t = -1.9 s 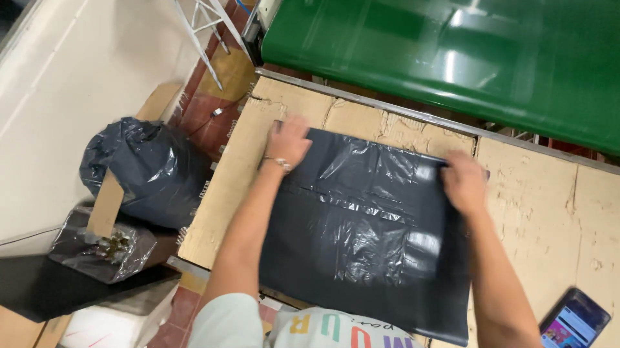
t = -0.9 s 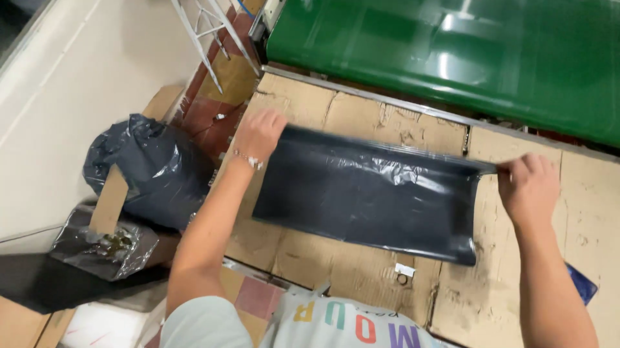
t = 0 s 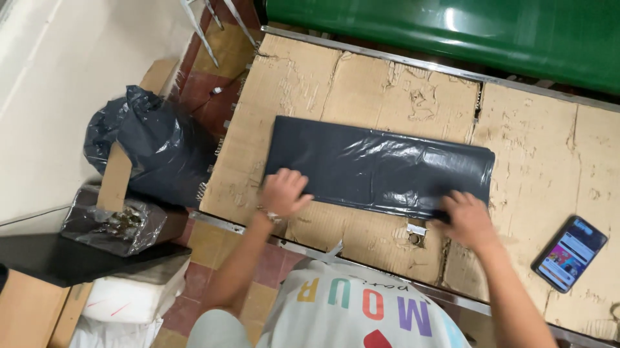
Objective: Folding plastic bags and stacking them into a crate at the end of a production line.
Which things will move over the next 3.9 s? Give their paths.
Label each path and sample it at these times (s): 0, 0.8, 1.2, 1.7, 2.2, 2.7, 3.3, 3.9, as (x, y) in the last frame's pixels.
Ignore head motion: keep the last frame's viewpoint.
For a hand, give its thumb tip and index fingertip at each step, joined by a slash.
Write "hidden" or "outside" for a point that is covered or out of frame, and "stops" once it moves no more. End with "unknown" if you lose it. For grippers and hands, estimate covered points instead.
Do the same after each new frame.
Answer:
black plastic bag: (378, 169) (378, 172) (374, 170) (382, 190) (416, 191) (415, 194) (514, 271) outside
left hand: (314, 195)/(306, 181) (380, 166)/(380, 139) (301, 154)/(278, 127) (324, 231)/(319, 225) (362, 173)/(358, 174) (381, 164)/(369, 160) (520, 268)/(520, 256) outside
right hand: (434, 225)/(441, 207) (367, 155)/(384, 128) (449, 168)/(480, 153) (328, 234)/(337, 207) (409, 224)/(402, 224) (409, 243)/(414, 245) (493, 288)/(508, 277) outside

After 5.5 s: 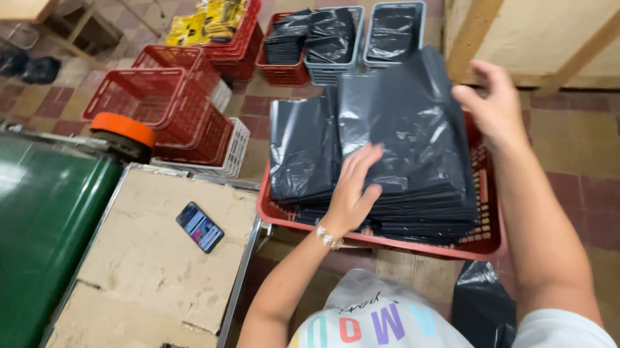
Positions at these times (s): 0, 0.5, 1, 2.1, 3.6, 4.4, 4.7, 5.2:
black plastic bag: (399, 130) (283, 153) hidden hidden hidden hidden hidden hidden
left hand: (378, 186)/(383, 151) (255, 320)/(258, 313) outside outside outside outside outside outside
right hand: (456, 90)/(473, 63) (315, 207)/(309, 200) (147, 334)/(144, 324) (152, 331)/(146, 318) (147, 336)/(139, 322) (164, 324)/(154, 308) (153, 315)/(153, 306) (123, 311)/(129, 302)

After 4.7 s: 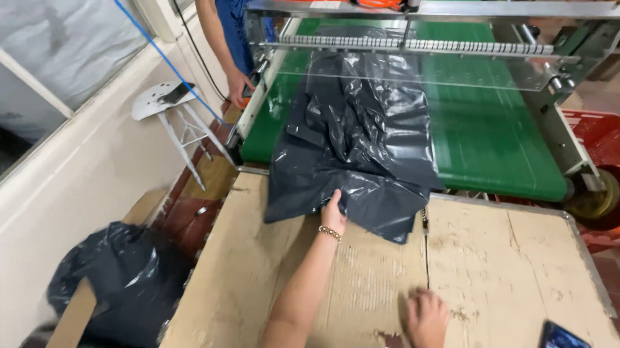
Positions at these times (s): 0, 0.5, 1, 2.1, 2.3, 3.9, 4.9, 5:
black plastic bag: (356, 140) (328, 248) (329, 262) (335, 250) (333, 248) (323, 344) (339, 263) (335, 274)
left hand: (339, 189)/(341, 194) outside (326, 263)/(330, 255) (259, 327)/(263, 324) (255, 345)/outside (190, 301)/(195, 282) (233, 300)/(226, 293) (231, 310)/(219, 305)
right hand: (408, 300)/(413, 294) (433, 293)/(431, 284) (431, 328)/(437, 320) (420, 336)/(429, 340) (411, 331)/(433, 336) (557, 323)/(553, 315) (451, 336)/(467, 310) outside/(466, 325)

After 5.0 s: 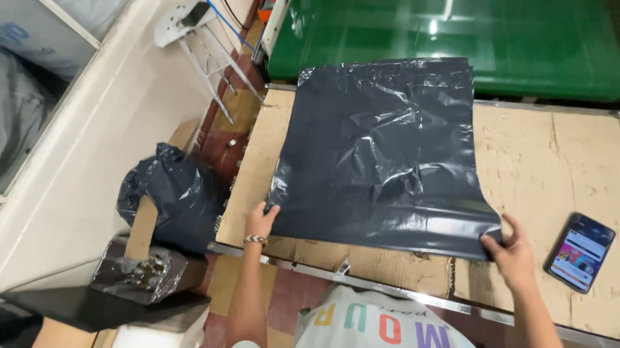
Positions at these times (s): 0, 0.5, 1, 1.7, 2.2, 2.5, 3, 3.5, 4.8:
black plastic bag: (380, 159) (381, 164) (379, 167) (381, 146) (384, 151) (380, 159) (388, 186) (390, 185) (382, 194)
left hand: (279, 206)/(268, 204) (352, 219)/(347, 197) (342, 162)/(335, 142) (366, 159)/(364, 141) (366, 160)/(363, 138) (371, 144)/(370, 125) (326, 144)/(319, 135) (313, 118)/(313, 105) (290, 203)/(293, 213)
right hand: (482, 237)/(499, 213) (401, 235)/(405, 211) (422, 170)/(438, 155) (435, 63)/(440, 61) (423, 106)/(435, 96) (444, 98)/(463, 101) (468, 142)/(459, 136) (435, 125)/(432, 115) (467, 230)/(464, 226)

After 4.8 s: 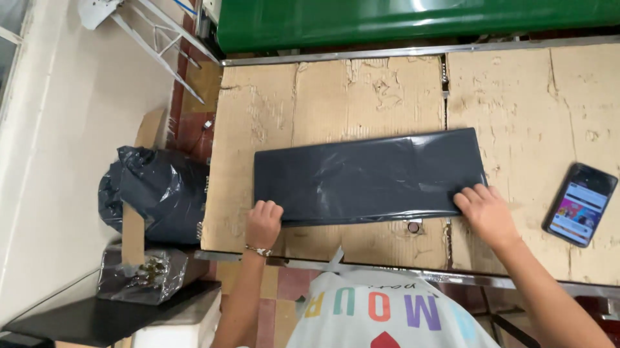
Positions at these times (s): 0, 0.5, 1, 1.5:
left hand: (271, 206)/(276, 216) (362, 220)/(357, 193) (344, 178)/(333, 153) (303, 193)/(279, 167)
right hand: (465, 203)/(461, 200) (349, 218)/(354, 188) (371, 173)/(384, 146) (425, 160)/(453, 132)

